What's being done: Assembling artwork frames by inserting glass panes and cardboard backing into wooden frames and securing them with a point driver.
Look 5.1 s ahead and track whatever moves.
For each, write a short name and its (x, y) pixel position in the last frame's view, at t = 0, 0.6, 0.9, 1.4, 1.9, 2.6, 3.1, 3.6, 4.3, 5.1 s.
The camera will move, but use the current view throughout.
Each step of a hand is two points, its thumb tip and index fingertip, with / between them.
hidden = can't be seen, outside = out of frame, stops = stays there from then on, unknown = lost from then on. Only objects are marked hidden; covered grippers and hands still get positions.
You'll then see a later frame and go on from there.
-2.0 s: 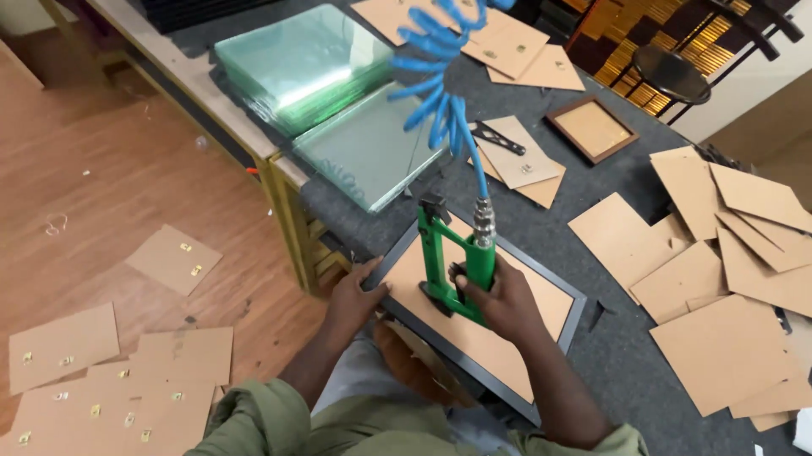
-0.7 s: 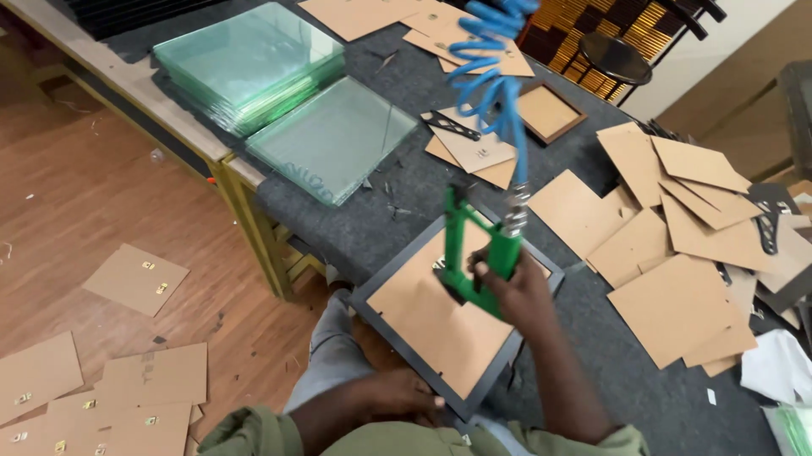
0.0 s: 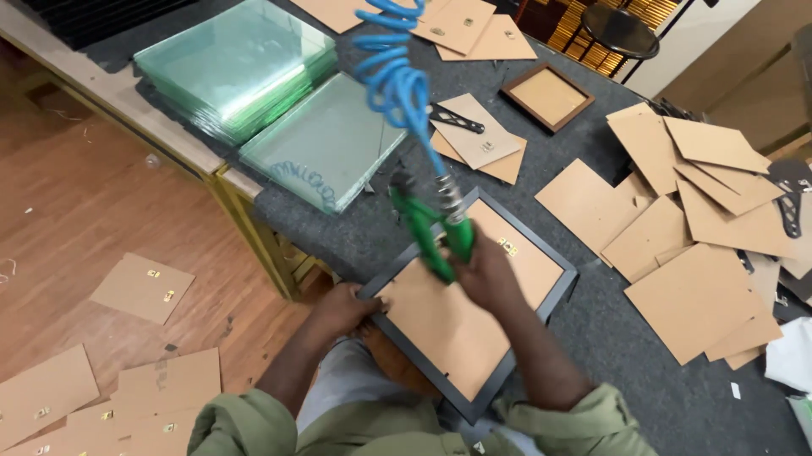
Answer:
green pneumatic point driver: (434, 231) (505, 186) (530, 223) (450, 253) (472, 181) (503, 267) (434, 259) (524, 195) (641, 365) (602, 338)
brown picture frame with glass and backing: (464, 304) (460, 311) (467, 302) (492, 321) (473, 308) (490, 326) (487, 316) (475, 317) (480, 302) (450, 235)
left hand: (385, 299)/(378, 310) (369, 296)/(374, 312) (448, 399)/(457, 412) (385, 274)/(381, 260) (388, 269)/(385, 255) (445, 411)/(456, 400) (416, 331)/(416, 330) (415, 329)/(413, 335) (429, 363)/(448, 339) (351, 293)/(360, 282)
right hand: (443, 253)/(454, 221) (509, 200)/(531, 169) (528, 238)/(539, 215) (456, 270)/(464, 244) (473, 198)/(491, 171) (503, 278)/(511, 256) (442, 279)/(458, 250) (520, 209)/(541, 186) (657, 367)/(654, 373) (538, 324)/(525, 303)

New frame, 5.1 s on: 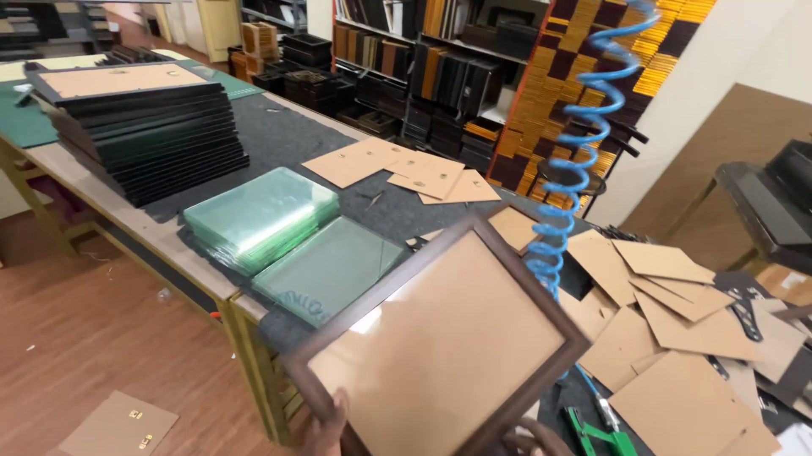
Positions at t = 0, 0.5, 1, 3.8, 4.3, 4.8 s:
brown picture frame with glass and backing: (438, 348) (742, 455) hidden hidden hidden hidden
left hand: (345, 412)/(354, 401) outside outside unknown
right hand: (535, 443)/(520, 420) outside unknown

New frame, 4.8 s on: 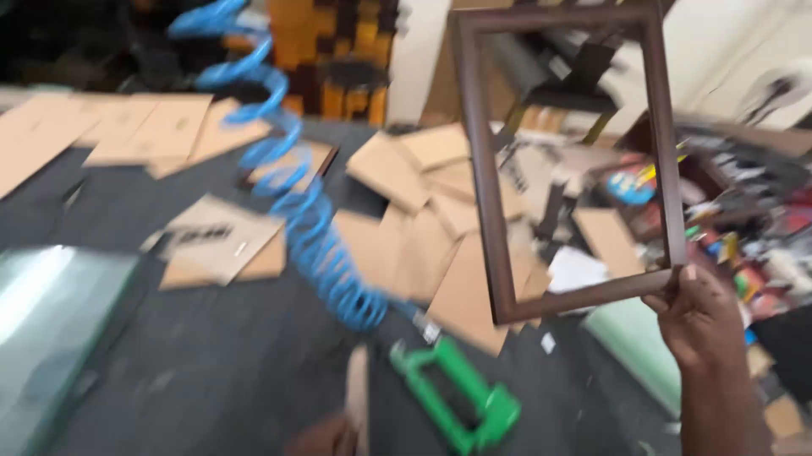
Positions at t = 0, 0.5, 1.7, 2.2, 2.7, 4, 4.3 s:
dark brown wooden frame: (571, 165) (305, 444) (284, 370) (236, 401) (195, 448) (227, 405) (229, 406)
clear glass pane: (51, 342) (51, 342) (32, 324) (25, 335) (206, 403) (241, 388) (238, 395)
left hand: (337, 427)/(357, 423) outside (43, 411)/(17, 380) (42, 422)/(36, 428) outside outside/(76, 453) outside/(81, 455)
right hand: (695, 272)/(674, 279) (453, 316)/(439, 330) (386, 379)/(391, 350) (363, 427)/(352, 414) outside/(224, 451) (320, 362)/(330, 332) (312, 382)/(322, 341)

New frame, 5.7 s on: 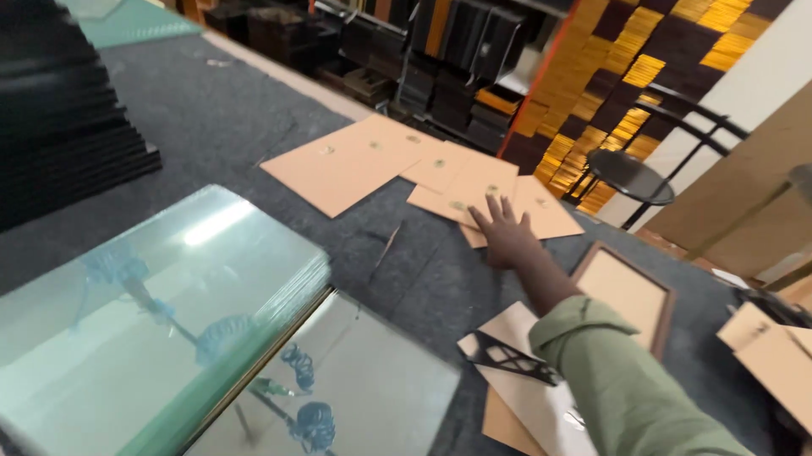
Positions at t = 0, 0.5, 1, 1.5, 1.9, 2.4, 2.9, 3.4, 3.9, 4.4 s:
cardboard backing with metal hangers: (539, 213) (551, 205) (535, 314) outside outside outside outside stops
cardboard backing with metal hangers: (472, 187) (473, 186) (502, 293) stops
right hand: (494, 255)/(470, 207) (498, 238)/(464, 220) (630, 341)/(614, 325) outside outside outside outside outside outside outside

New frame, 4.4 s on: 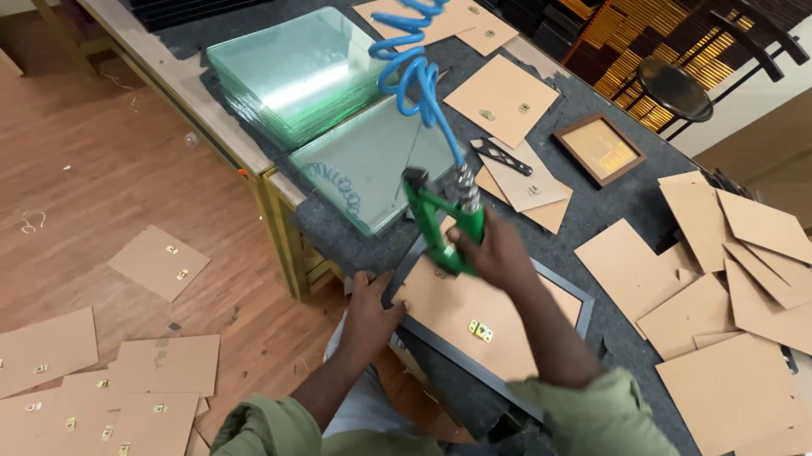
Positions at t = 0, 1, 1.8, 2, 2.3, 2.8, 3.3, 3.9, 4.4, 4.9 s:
green pneumatic point driver: (444, 228) (523, 367) (501, 250) (517, 221) (554, 259) (502, 313) (481, 236) (510, 240) (597, 353) (566, 369)
dark brown wooden frame: (488, 317) (480, 358) (486, 354) (486, 346) (479, 331) (493, 357) (497, 352) (497, 348) (432, 362) (491, 384)
cardboard backing with metal hangers: (488, 317) (475, 347) (482, 351) (482, 344) (476, 327) (487, 353) (490, 347) (489, 340) (429, 350) (477, 374)
left hand: (405, 305)/(390, 272) (445, 442)/(451, 444) (414, 351)/(406, 311) (405, 349)/(402, 315) (405, 389)/(389, 358) (441, 348)/(425, 346) (405, 281)/(395, 273) (402, 282)/(389, 278) (328, 343)/(326, 355) outside
right hand: (450, 235)/(467, 220) (512, 345)/(520, 322) (504, 249)/(514, 235) (518, 218)/(529, 205) (548, 252)/(558, 241) (496, 303)/(507, 288) (479, 239)/(495, 223) (504, 227)/(522, 212) (596, 320)/(600, 307) (565, 342)/(569, 325)

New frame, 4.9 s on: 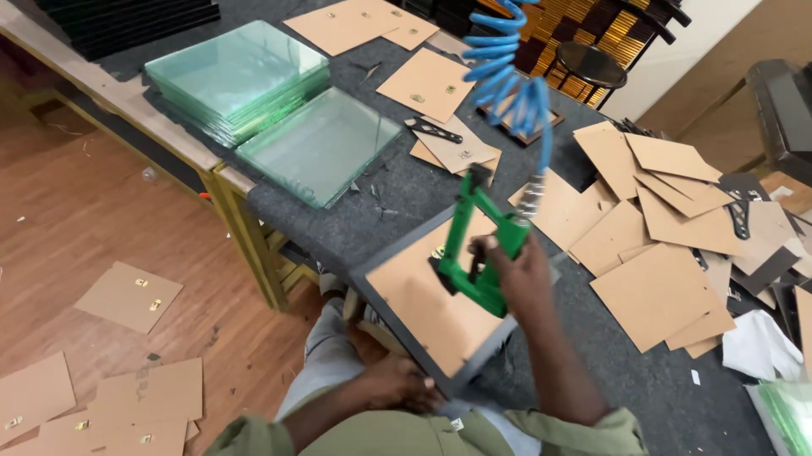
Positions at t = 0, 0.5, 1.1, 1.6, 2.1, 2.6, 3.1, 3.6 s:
green pneumatic point driver: (482, 247) (413, 244) (478, 180) (578, 272) (610, 345) stops
dark brown wooden frame: (444, 298) (456, 293) (442, 286) (450, 276) (474, 269) (613, 265) outside outside
cardboard backing with metal hangers: (438, 301) (451, 306) (445, 291) (450, 283) (463, 272) (587, 263) outside outside
left hand: (432, 386)/(440, 388) (390, 301)/(390, 311) (389, 301)/(384, 309) (401, 352)/(401, 315) (425, 339)/(452, 321) (452, 262)/(458, 245) (573, 404)/(573, 405) (529, 371)/(500, 402)
right hand: (489, 240)/(495, 230) (415, 245)/(425, 231) (481, 179)/(495, 170) (600, 257)/(595, 257) (675, 340)/(671, 332) (646, 421)/(619, 381) outside outside

